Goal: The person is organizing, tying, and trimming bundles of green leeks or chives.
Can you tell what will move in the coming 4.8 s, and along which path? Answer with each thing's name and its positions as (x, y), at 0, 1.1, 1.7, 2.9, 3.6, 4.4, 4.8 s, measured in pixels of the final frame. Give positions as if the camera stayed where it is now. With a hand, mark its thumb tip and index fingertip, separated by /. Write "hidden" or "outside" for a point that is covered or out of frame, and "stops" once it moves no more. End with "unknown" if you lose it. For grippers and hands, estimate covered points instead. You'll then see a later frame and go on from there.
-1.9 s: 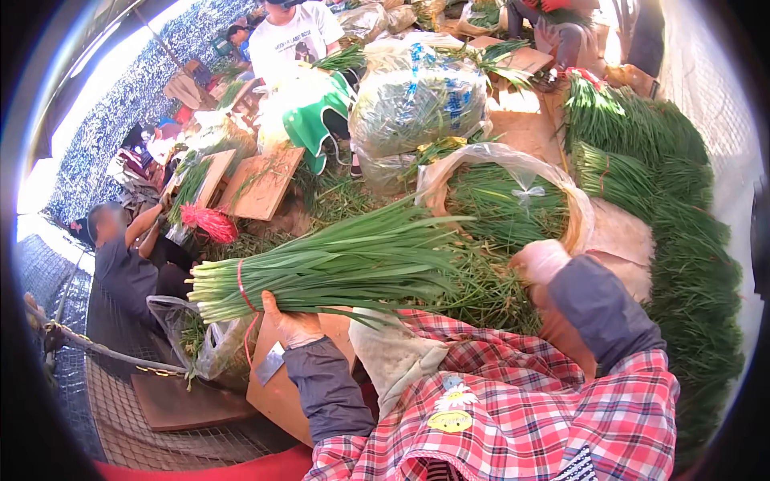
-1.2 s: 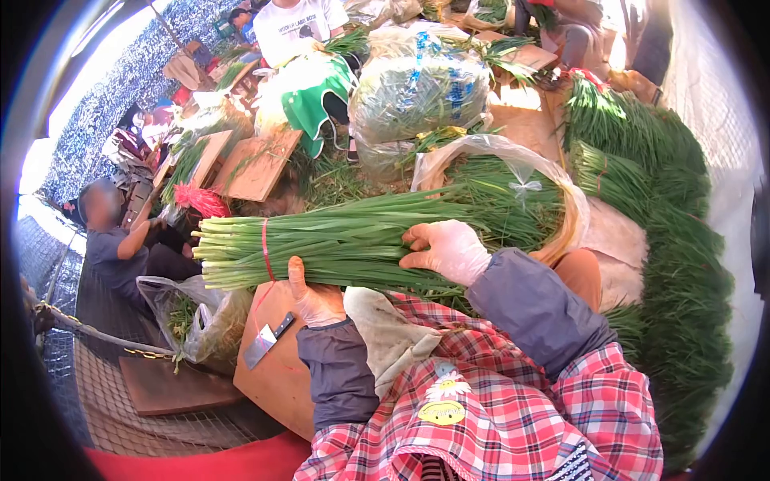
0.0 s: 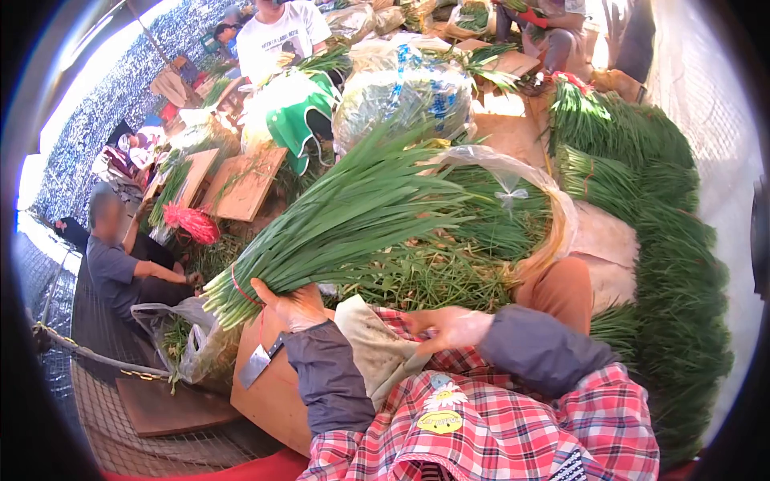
chive bundle tied with red string: (331, 231) (387, 234) (532, 167) (599, 309) (575, 295) hidden hidden
left hand: (254, 281)/(263, 253) (395, 306)/(409, 275) (539, 237)/(526, 198) (446, 260)/(439, 248) (301, 361)/(301, 350) (370, 437)/(372, 437) (354, 386)/(342, 382)
right hand: (420, 351)/(411, 332) (438, 224)/(454, 188) (582, 230)/(551, 187) (594, 320)/(601, 334) (534, 349)/(531, 348) (475, 249)/(470, 242) (481, 283)/(482, 278)

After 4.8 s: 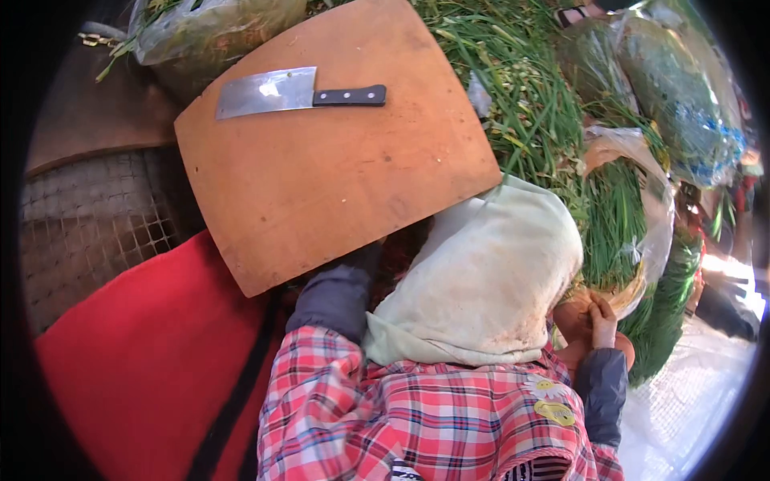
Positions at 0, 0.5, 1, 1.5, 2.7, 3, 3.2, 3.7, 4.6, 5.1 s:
cleaver with black handle: (295, 93) (295, 93) (295, 93) (295, 93) (295, 93) (295, 93) (295, 93) (295, 93) (293, 89) (249, 145)
piece of red string: hidden hidden hidden hidden (318, 301) (323, 292) (314, 316) (371, 198) (409, 133) (396, 137)
left hand: (365, 218)/(353, 197) (305, 321)/(303, 298) (341, 265)/(336, 257) (377, 174)/(371, 167) (348, 324)/(348, 319) (354, 338)/(348, 331) (337, 371)/(333, 366) (406, 208)/(409, 200) (351, 115)/(356, 81) (276, 154)/(270, 127)
right hand: (591, 304)/(591, 295) (579, 293)/(576, 285) (578, 313)/(574, 314) (575, 321)/(571, 315) (582, 312)/(579, 297) (586, 319)/(584, 304) (585, 317)/(583, 303) (635, 303)/(634, 280) (416, 102)/(416, 82) (360, 119)/(357, 66)

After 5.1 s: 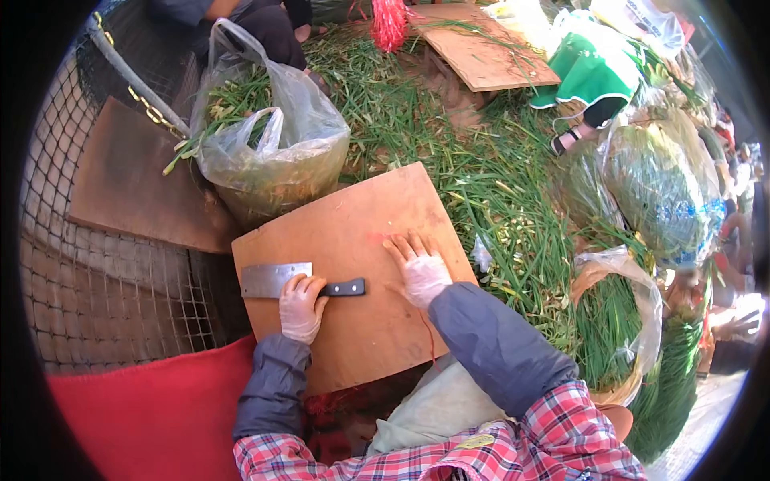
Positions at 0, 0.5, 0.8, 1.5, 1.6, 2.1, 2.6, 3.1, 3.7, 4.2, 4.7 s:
bunch of untrimmed chives: hidden hidden hidden (645, 319) (645, 319) (619, 309) (641, 327) (640, 328) (630, 331) (621, 338) (614, 338)
left hand: (325, 301)/(323, 282) (354, 308)/(354, 288) (460, 337)/(477, 313) (604, 333)/(608, 323) (593, 321)/(597, 304) (571, 283)/(578, 275) (611, 336)/(607, 327) (597, 332)/(583, 330) (598, 333)/(587, 335) (579, 333)/(570, 338) (581, 333)/(575, 335)
right hand: (390, 284)/(389, 242) (392, 294)/(384, 257) (579, 356)/(583, 336) (610, 330)/(629, 309) (610, 320)/(632, 295) (611, 311)/(622, 294) (607, 360)/(622, 334) (616, 308)/(619, 292) (606, 326)/(622, 314) (609, 339)/(611, 326) (593, 330)/(596, 325)

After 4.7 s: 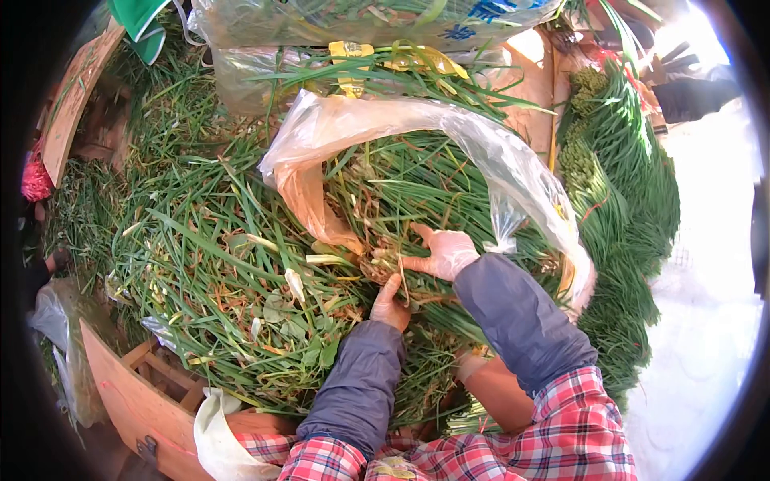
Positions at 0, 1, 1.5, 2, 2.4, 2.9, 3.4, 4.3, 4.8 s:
bunch of untrimmed chives: (433, 283) (572, 324) hidden hidden hidden hidden hidden hidden hidden
left hand: (393, 274)/(401, 264) (549, 355)/(516, 258) outside outside outside outside outside outside outside
right hand: (404, 264)/(422, 230) (514, 335)/(514, 237) unknown

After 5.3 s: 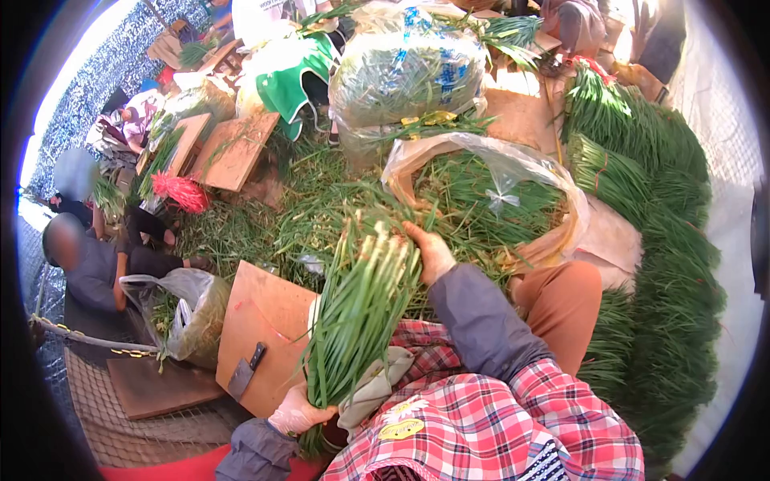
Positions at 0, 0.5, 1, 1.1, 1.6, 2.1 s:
bunch of untrimmed chives: (357, 319) (349, 346) (355, 346) (352, 348) (339, 342) (343, 352)
left hand: (337, 410)/(335, 393) (323, 412)/(317, 391) (335, 408)/(319, 388) (335, 412)/(316, 391) (318, 406)/(301, 384) (292, 393)/(290, 364)
right hand: (407, 221)/(397, 224) (545, 111)/(537, 119) (395, 287)/(386, 265) (364, 303)/(358, 278) (451, 215)/(452, 206) (439, 218)/(435, 210)

